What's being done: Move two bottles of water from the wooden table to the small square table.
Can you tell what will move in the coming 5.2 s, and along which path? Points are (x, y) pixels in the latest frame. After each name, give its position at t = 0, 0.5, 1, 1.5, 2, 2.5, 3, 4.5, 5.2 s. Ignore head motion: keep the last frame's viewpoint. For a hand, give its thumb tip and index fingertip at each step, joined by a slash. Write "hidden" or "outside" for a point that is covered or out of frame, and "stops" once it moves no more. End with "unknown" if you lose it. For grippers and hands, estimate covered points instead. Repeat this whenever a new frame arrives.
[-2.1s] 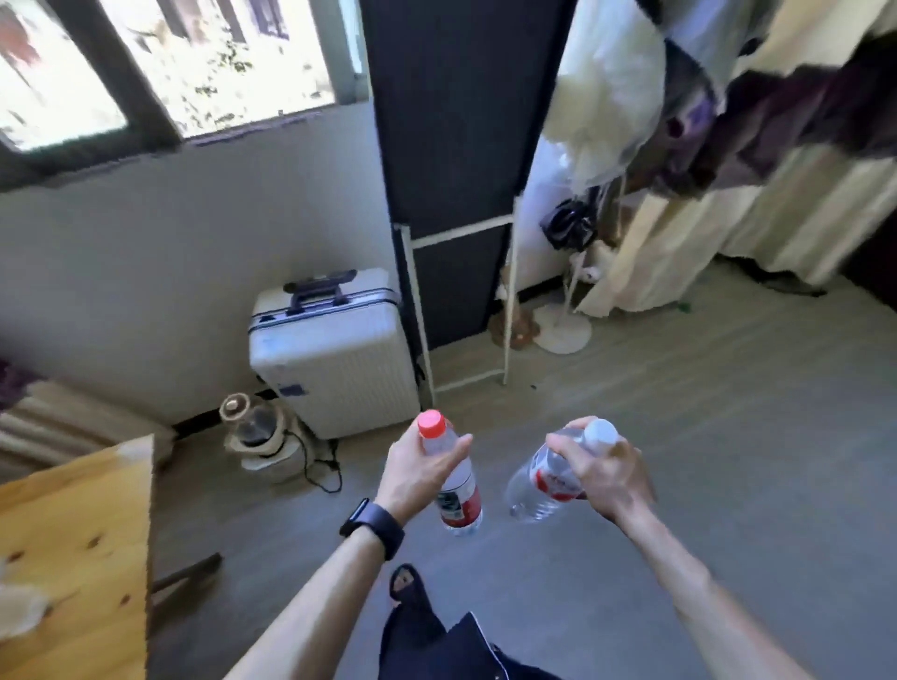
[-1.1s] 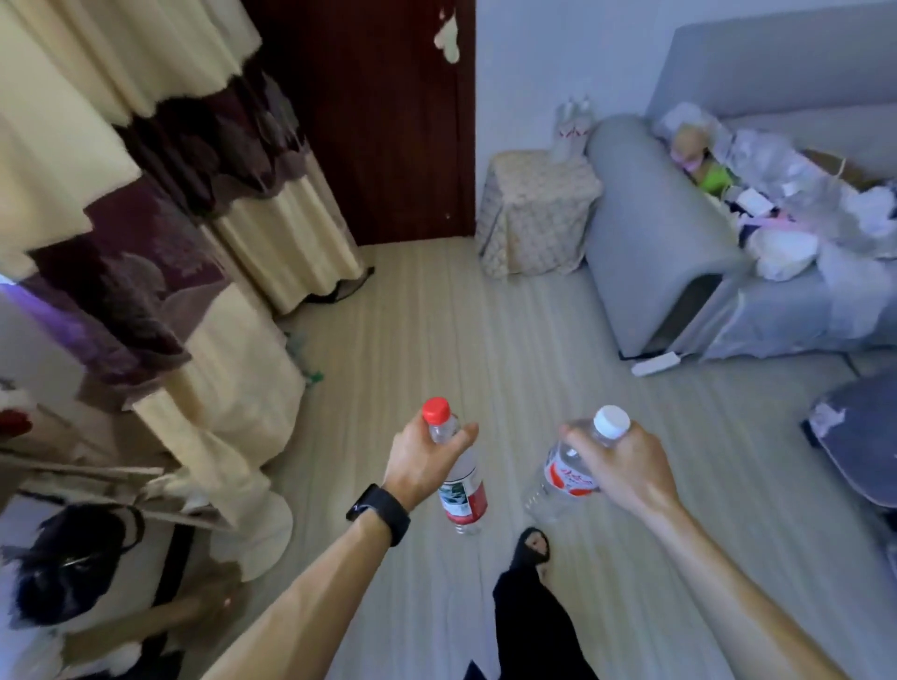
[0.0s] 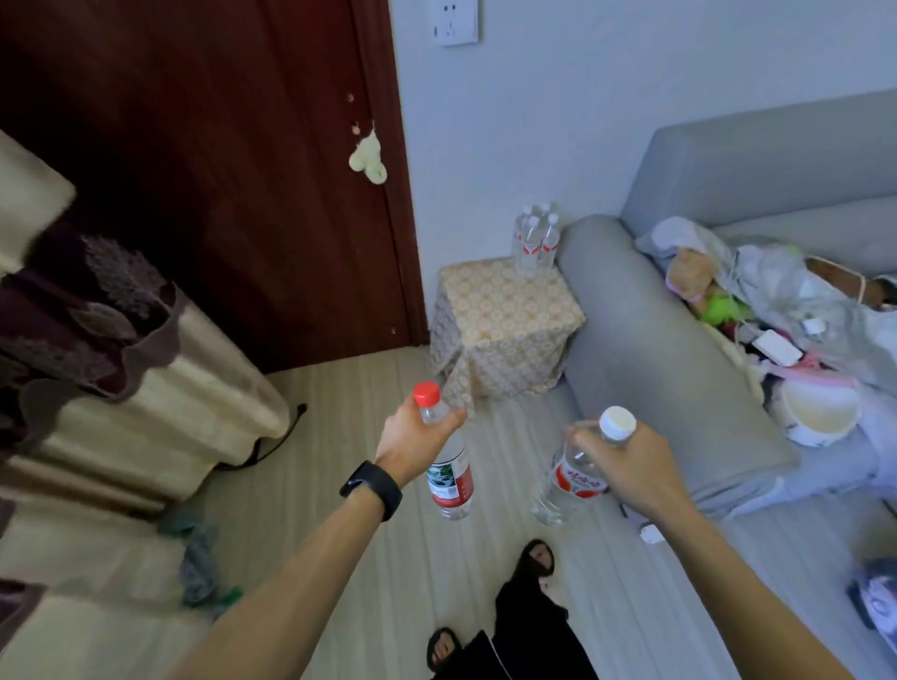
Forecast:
red-capped water bottle: (446, 460) (495, 312) (505, 265) (509, 232) (506, 250) (510, 262) (510, 261) (537, 252) (538, 245)
white-capped water bottle with red label: (579, 471) (582, 317) (572, 244) (556, 214) (541, 249) (539, 251) (558, 243) stops
left hand: (463, 409)/(443, 418) (509, 274)/(492, 286) (515, 238)/(501, 245) (519, 221)/(508, 224) (515, 242)/(506, 245) (523, 260)/(508, 257) (523, 261)/(510, 255) (544, 254)/(523, 246) (547, 249)/(521, 239)
right hand: (577, 434)/(584, 449) (573, 283)/(582, 298) (562, 224)/(572, 235) (546, 200)/(550, 213) (530, 241)/(538, 247) (530, 253)/(536, 249) (551, 242)/(560, 240) (552, 240)/(555, 237) (559, 244)/(563, 239)

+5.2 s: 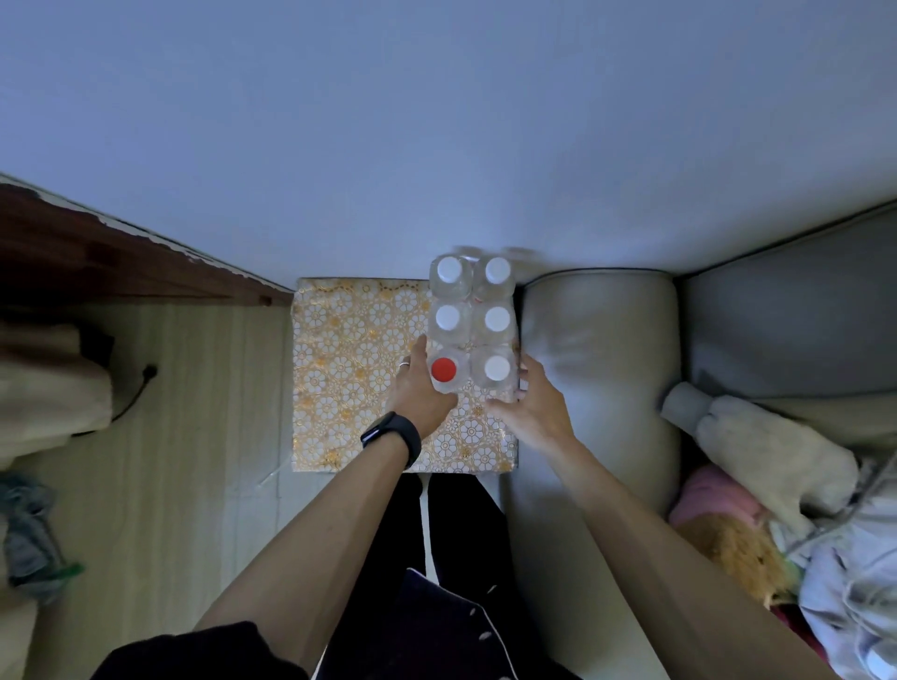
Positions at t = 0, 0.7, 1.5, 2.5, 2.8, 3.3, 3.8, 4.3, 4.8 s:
red-capped water bottle: (447, 369) (428, 397) (442, 378) (441, 371) (441, 371) (441, 371) hidden hidden hidden
white-capped water bottle with red label: (493, 369) (487, 387) (484, 370) (490, 365) (496, 364) (496, 364) hidden hidden hidden
left hand: (454, 397)/(422, 333) (354, 488)/(320, 426) (457, 389)/(432, 350) (432, 412)/(415, 371) (341, 483)/(324, 435) outside unknown
right hand: (480, 401)/(512, 357) (416, 424)/(435, 362) (492, 380)/(491, 357) (495, 386)/(487, 341) (413, 468)/(413, 430) outside unknown

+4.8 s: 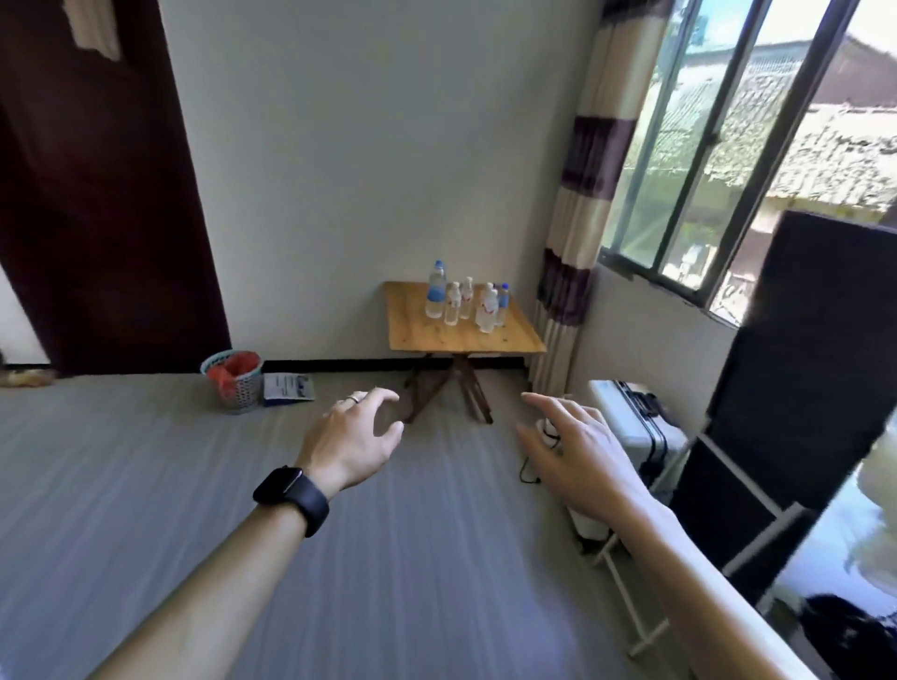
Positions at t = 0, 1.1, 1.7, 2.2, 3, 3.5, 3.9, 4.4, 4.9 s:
white-capped water bottle with red and white label: (453, 304) (453, 304) (453, 304) (453, 304) (457, 309) (465, 311) (503, 323) (555, 359) (632, 427)
white-capped water bottle with red label: (488, 311) (488, 311) (488, 311) (488, 311) (490, 313) (491, 318) (519, 333) (546, 378) (562, 417)
left hand: (401, 423)/(397, 399) (422, 287)/(420, 281) (454, 303)/(452, 304) (466, 296)/(456, 294) (459, 305)/(463, 296) (472, 305)/(469, 298) (504, 315)/(508, 312) (556, 344)/(568, 349) (626, 408)/(645, 414)
right hand: (520, 426)/(524, 391) (471, 282)/(477, 277) (487, 302)/(494, 304) (492, 287)/(505, 289) (483, 301)/(491, 302) (484, 306)/(494, 307) (512, 317)/(524, 322) (543, 354)/(552, 364) (567, 399)/(576, 388)

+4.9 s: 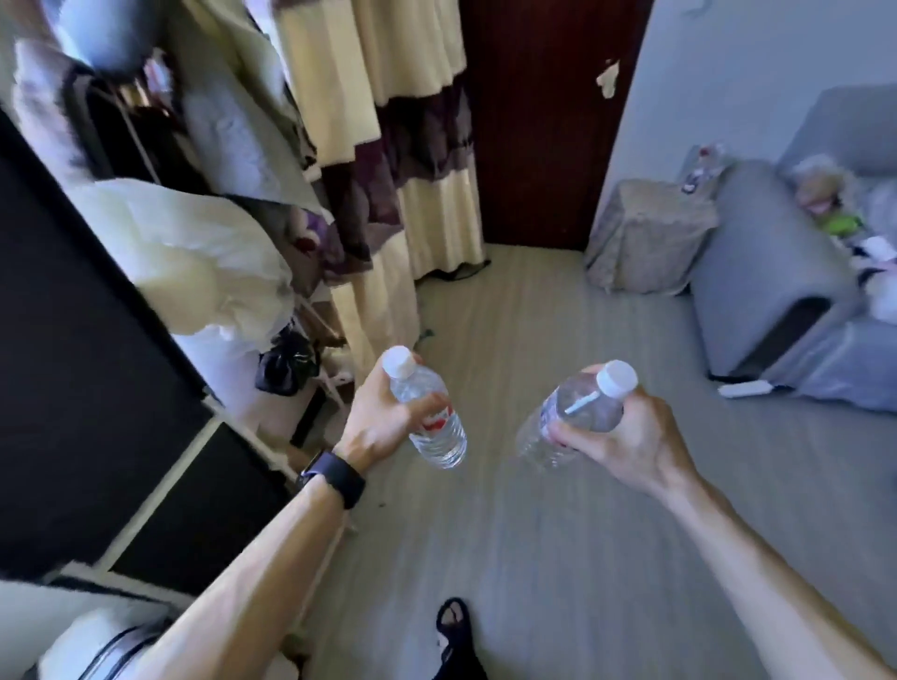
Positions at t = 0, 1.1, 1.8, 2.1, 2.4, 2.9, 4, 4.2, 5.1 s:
white-capped water bottle with red and white label: (426, 409) (643, 158) (664, 126) (669, 122) (658, 136) (654, 150) (656, 163) (656, 160) (664, 151)
white-capped water bottle with red label: (572, 416) (754, 136) (727, 108) (719, 108) (699, 117) (683, 144) (671, 169) (676, 161) (677, 153)
left hand: (442, 401)/(426, 378) (657, 140)/(647, 133) (674, 114)/(672, 113) (677, 113)/(675, 108) (666, 128)/(656, 122) (660, 147)/(656, 141) (662, 159)/(655, 160) (660, 155)/(653, 156) (667, 152)/(662, 145)
right hand: (552, 432)/(564, 396) (742, 134)/(754, 113) (722, 93)/(730, 102) (718, 94)/(723, 97) (698, 102)/(703, 109) (676, 135)/(687, 134) (671, 159)/(674, 159) (678, 151)/(682, 152) (686, 147)/(685, 141)

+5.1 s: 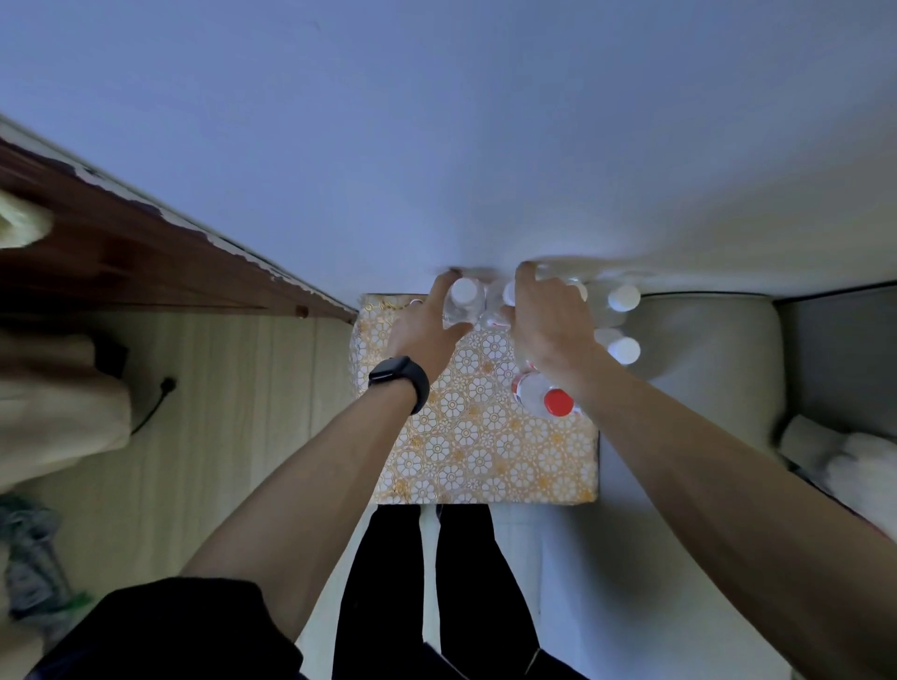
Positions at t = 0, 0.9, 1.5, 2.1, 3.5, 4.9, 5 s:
left hand: (468, 321)/(455, 276) (513, 425)/(501, 366) (576, 417)/(555, 381) (576, 416)/(554, 379) unknown
right hand: (531, 308)/(537, 258) (622, 431)/(643, 396) (598, 407)/(616, 384) (604, 407)/(620, 380) unknown

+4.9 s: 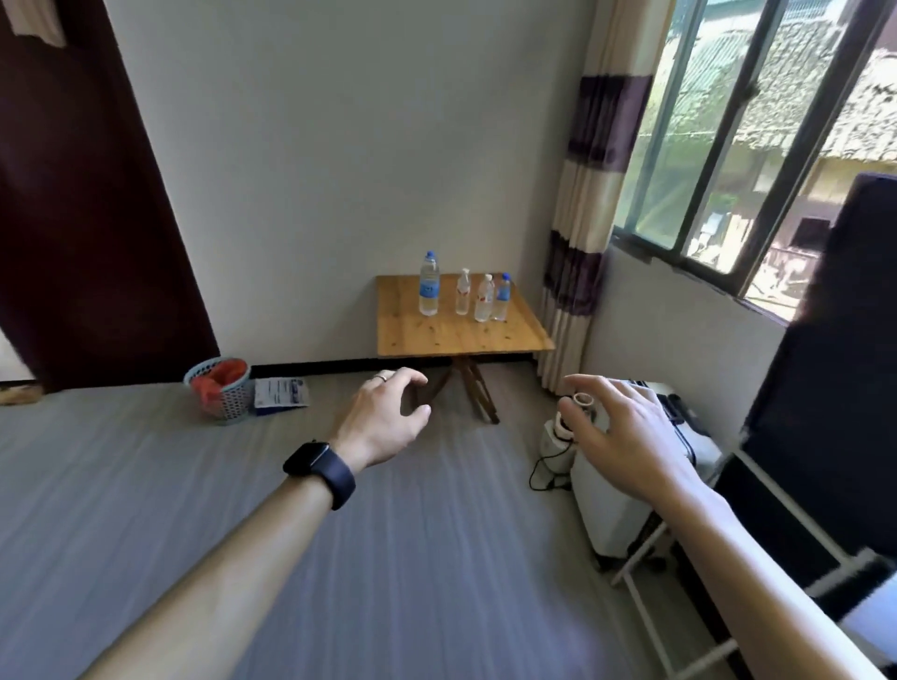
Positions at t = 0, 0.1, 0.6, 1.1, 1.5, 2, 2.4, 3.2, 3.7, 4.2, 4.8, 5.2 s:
purple-capped clear bottle: hidden hidden hidden (489, 287) (489, 287) (489, 287) (489, 286) (490, 269) (500, 244) (524, 267) (569, 358) (577, 446)
small blue-capped bottle with blue label: (502, 297) (502, 297) (502, 297) (502, 297) (502, 297) (502, 297) (501, 297) (511, 299) (525, 269) (542, 298) (558, 397) (549, 490)
left hand: (426, 408)/(423, 384) (441, 374)/(438, 355) (492, 309)/(491, 300) (488, 272)/(485, 267) (483, 251)/(481, 247) (489, 256)/(487, 255) (494, 276)/(491, 275) (497, 258)/(492, 263) (507, 232)/(503, 238) (533, 253)/(534, 260) (576, 341)/(586, 349) (581, 429)/(593, 446)
right hand: (562, 403)/(563, 380) (563, 371)/(565, 352) (563, 311)/(565, 303) (538, 272)/(539, 268) (519, 254)/(523, 250) (506, 263)/(512, 261) (499, 276)/(501, 278) (510, 272)/(514, 279) (527, 241)/(528, 246) (547, 262)/(548, 272) (569, 346)/(571, 365) (565, 423)/(567, 459)

